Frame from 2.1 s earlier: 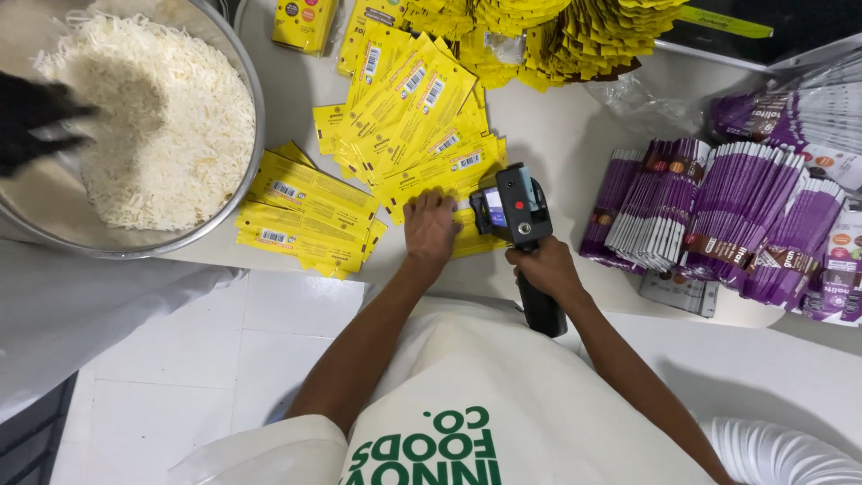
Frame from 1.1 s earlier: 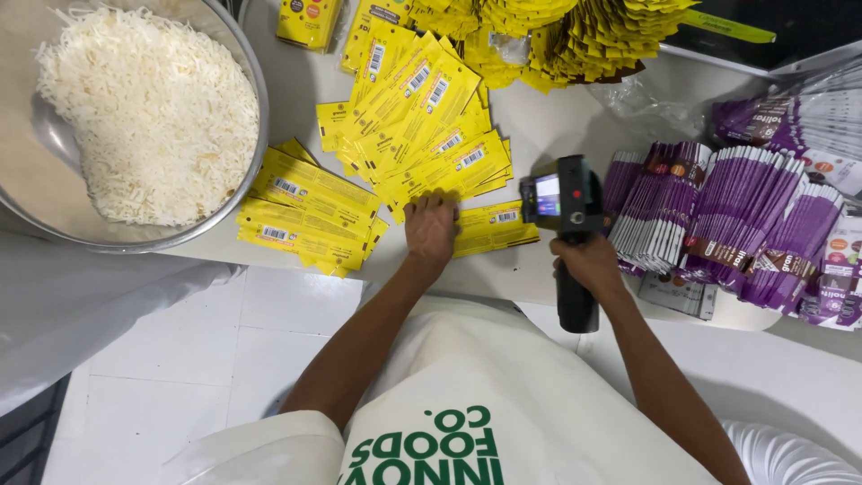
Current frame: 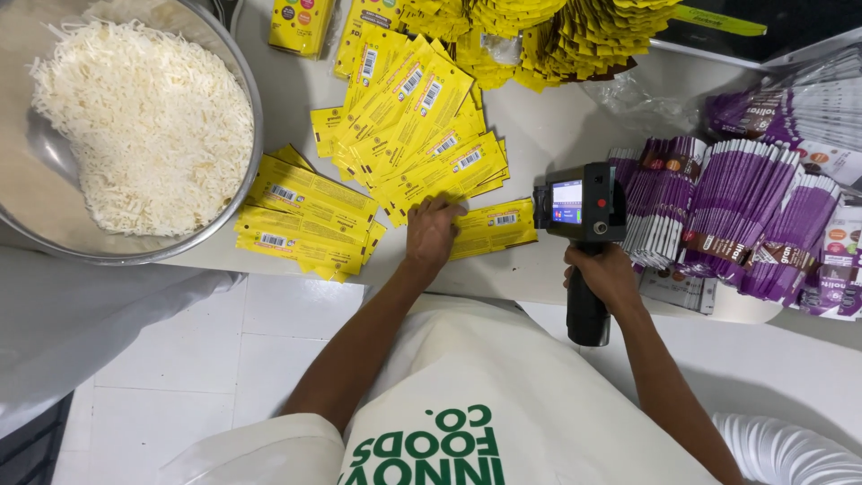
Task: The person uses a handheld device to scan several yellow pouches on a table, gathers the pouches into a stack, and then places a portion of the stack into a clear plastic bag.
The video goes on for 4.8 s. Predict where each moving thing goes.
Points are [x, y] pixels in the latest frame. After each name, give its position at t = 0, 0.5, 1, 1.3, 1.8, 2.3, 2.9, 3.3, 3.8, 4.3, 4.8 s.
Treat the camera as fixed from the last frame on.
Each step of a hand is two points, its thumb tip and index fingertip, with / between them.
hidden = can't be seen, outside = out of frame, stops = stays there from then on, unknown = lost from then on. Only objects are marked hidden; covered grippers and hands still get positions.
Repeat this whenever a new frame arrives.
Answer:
black handheld scanner: [587, 221] [586, 224] [526, 223] [583, 215] [529, 219] [535, 219] [588, 213] [588, 221] [516, 223] [589, 216] [514, 221]
single yellow pouch: [485, 228] [462, 179] hidden hidden hidden hidden hidden hidden hidden hidden hidden
left hand: [456, 229]/[464, 216] [431, 191]/[431, 183] [454, 229]/[450, 220] [449, 221]/[447, 214] [453, 231]/[448, 220] [458, 232]/[449, 216] [452, 232]/[449, 224] [447, 220]/[442, 218] [451, 229]/[447, 220] stops
right hand: [548, 251]/[574, 251] [549, 259]/[569, 259] [507, 259]/[519, 262] [551, 248]/[560, 259] [511, 256]/[523, 257] [518, 258]/[526, 260] [555, 248]/[571, 250] [551, 257]/[573, 259] [501, 259]/[512, 262] [551, 251]/[576, 246] [505, 259]/[513, 258]

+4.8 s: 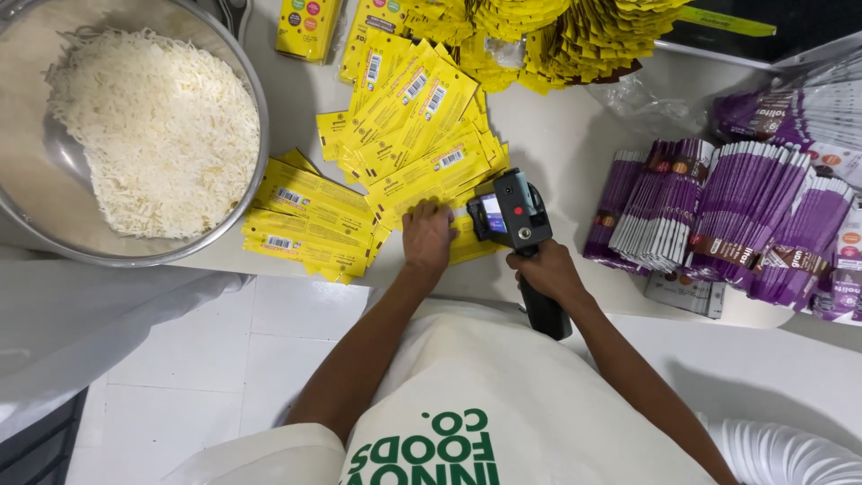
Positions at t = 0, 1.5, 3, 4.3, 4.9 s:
black handheld scanner: [517, 225] [517, 227] [569, 227] [593, 175] [593, 175]
stack of loose yellow pouches: [416, 131] [416, 131] [416, 131] [428, 142] [477, 167]
left hand: [456, 232]/[449, 224] [455, 235]/[450, 226] [462, 239]/[461, 222] [426, 105]/[363, 105] [515, 179]/[469, 123]
right hand: [508, 263]/[516, 262] [508, 265]/[517, 266] [542, 262]/[553, 270] [492, 241]/[505, 237] [509, 164]/[534, 151]

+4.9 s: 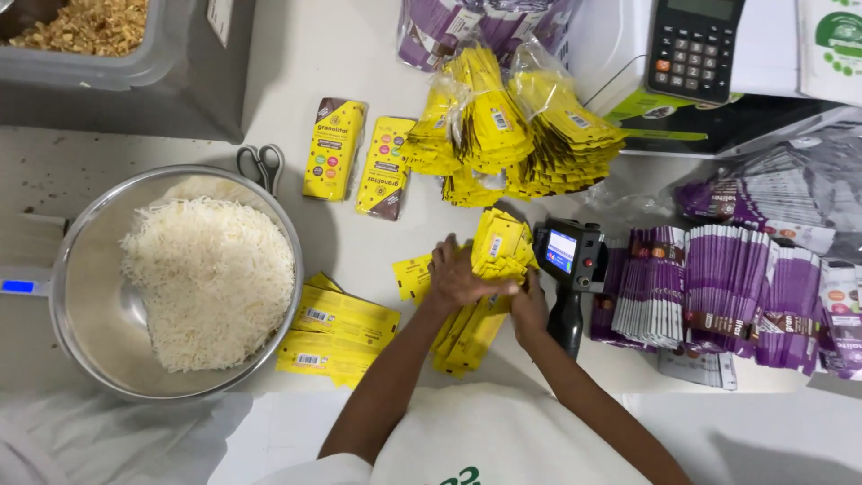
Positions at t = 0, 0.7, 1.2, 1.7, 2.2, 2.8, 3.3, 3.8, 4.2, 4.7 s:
stack of loose yellow pouches: [482, 280] [484, 284] [515, 270] [535, 296] [525, 348] [531, 239] [589, 305] [643, 268] [644, 215] [782, 267]
clear plastic bag: [633, 199] [633, 199] [633, 199] [633, 199] [633, 199] [633, 199] [633, 199] [633, 199] [633, 199] [730, 195]
left hand: [516, 291]/[471, 243] [502, 310]/[461, 274] [529, 345]/[509, 286] [556, 345]/[519, 283] [625, 316]/[621, 302] [560, 291]/[535, 229] [655, 363]/[567, 286] [670, 356]/[652, 293] [662, 327]/[642, 268] [614, 257]/[629, 277]
right hand: [510, 281]/[528, 265] [504, 303]/[518, 276] [521, 327]/[527, 276] [534, 325]/[544, 291] [549, 315]/[515, 302] [590, 313]/[592, 271] [614, 293]/[604, 283] [641, 276]/[642, 257] [657, 197]/[648, 202] [807, 261]/[806, 204]

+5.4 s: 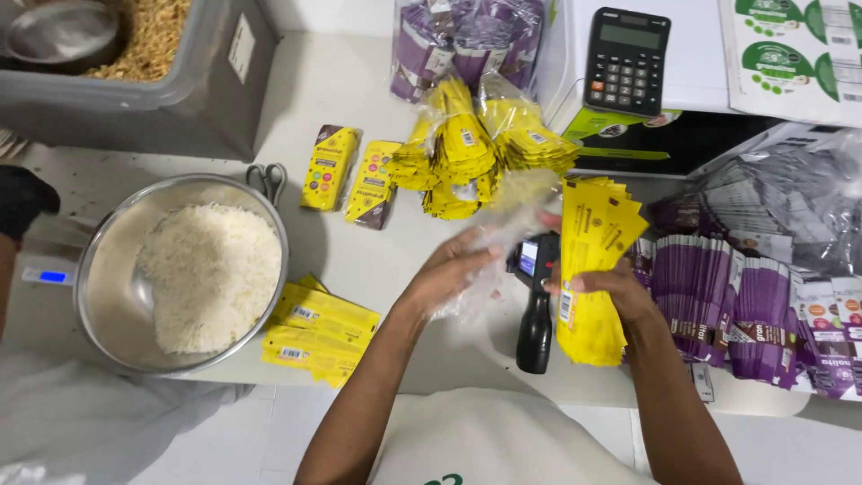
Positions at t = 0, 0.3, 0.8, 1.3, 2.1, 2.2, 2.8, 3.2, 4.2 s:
stack of loose yellow pouches: [595, 269] [500, 290] [456, 269] [472, 281] [492, 142] [500, 104] [495, 115] stops
clear plastic bag: [496, 242] [469, 200] [417, 182] [449, 223] [483, 112] [496, 73] [477, 97] stops
pack of yellow pouches: [373, 183] [373, 183] [373, 183] [373, 183] [373, 183] [378, 172] [416, 245] [441, 307] [467, 343]
left hand: [499, 250]/[504, 229] [440, 229]/[435, 210] [404, 219]/[389, 198] [461, 230]/[434, 245] [395, 161]/[374, 157] [392, 186]/[349, 164] [412, 263]/[422, 263] [374, 249]/[401, 273] [433, 343]/[445, 339]
right hand: [576, 281]/[547, 225] [474, 319]/[469, 271] [441, 294]/[431, 207] [424, 274]/[452, 245] [474, 143]/[492, 143] [478, 108]/[497, 113] [393, 251]/[415, 234] [446, 330]/[428, 273] [458, 329]/[450, 312]

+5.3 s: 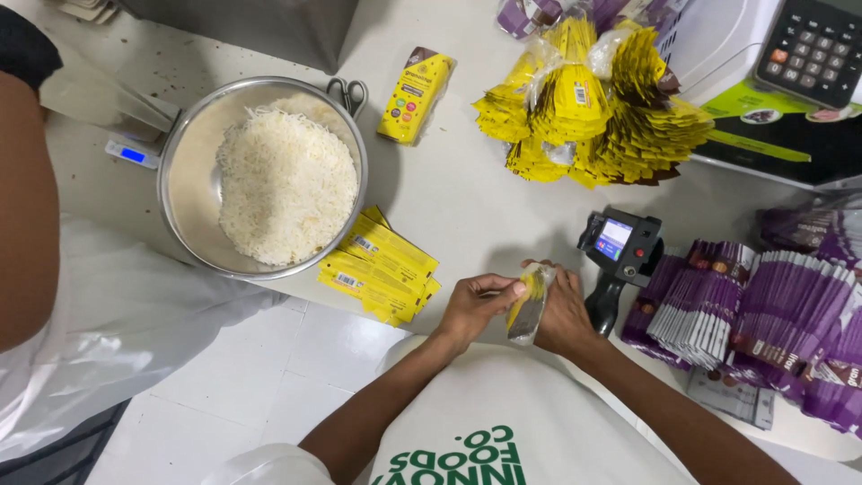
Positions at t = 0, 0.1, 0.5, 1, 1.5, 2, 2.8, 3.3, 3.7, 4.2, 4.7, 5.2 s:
pack of yellow pouches: [531, 302] [530, 295] [512, 283] [508, 299] [511, 352] [513, 345] [503, 312] [538, 289] [516, 269] [514, 232] [506, 208] [489, 225]
clear plastic wrapper: hidden hidden hidden hidden hidden hidden [488, 321] [504, 289] [522, 296] [537, 266] [515, 250] [545, 268]
left hand: [527, 287]/[522, 284] [527, 280]/[524, 280] [496, 269]/[505, 268] [504, 312]/[505, 286] [503, 341]/[498, 341] [500, 332]/[498, 319] [470, 258]/[448, 300] [493, 277]/[468, 228] [476, 225]/[474, 230] [464, 200]/[465, 216] [446, 208]/[467, 209] [452, 206]/[445, 213]
right hand: [513, 316]/[518, 267] [512, 313]/[517, 266] [518, 317]/[527, 266] [530, 326]/[524, 302] [525, 346]/[515, 342] [529, 346]/[497, 300] [518, 339]/[527, 331] [540, 305]/[542, 289] [560, 299]/[562, 289] [560, 238]/[558, 227] [539, 233]/[540, 218] [567, 247]/[565, 227]

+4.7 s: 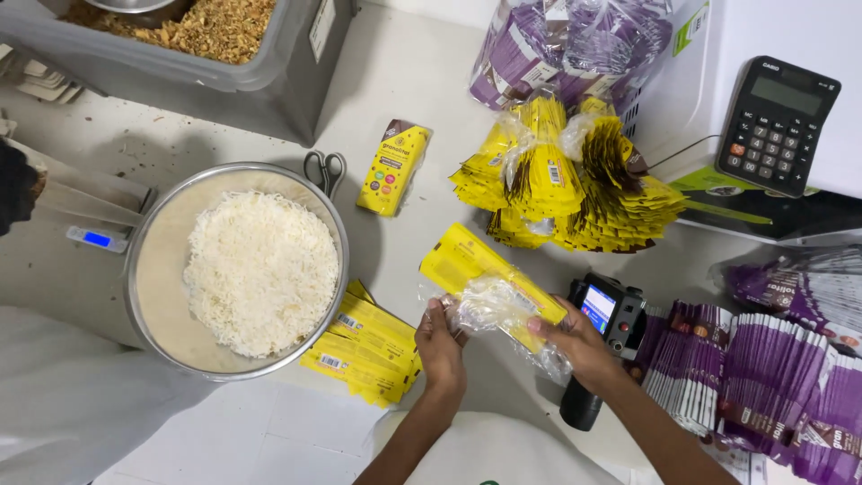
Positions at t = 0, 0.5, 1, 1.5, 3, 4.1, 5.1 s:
pack of yellow pouches: [492, 286] [475, 303] [471, 302] [463, 319] [463, 319] [463, 319] [488, 318]
pack of yellow pouches: [393, 167] [393, 167] [393, 167] [391, 158] [535, 462] [436, 301] [412, 250]
clear plastic wrapper: [501, 313] [532, 332] [482, 93] [427, 98] stops
clear plastic wrapper: hidden hidden hidden hidden hidden [541, 306] [388, 156]
left hand: [432, 299]/[453, 295] [438, 298]/[431, 297] [439, 314]/[418, 318] [397, 191]/[360, 161] [483, 420]/[480, 455] [400, 292]/[398, 290] [494, 357]/[478, 302]
right hand: [527, 324]/[526, 303] [557, 340]/[552, 312] [482, 86]/[507, 93] [435, 139]/[457, 98] [495, 436]/[495, 444] [560, 339]/[537, 321] [576, 355]/[606, 353]

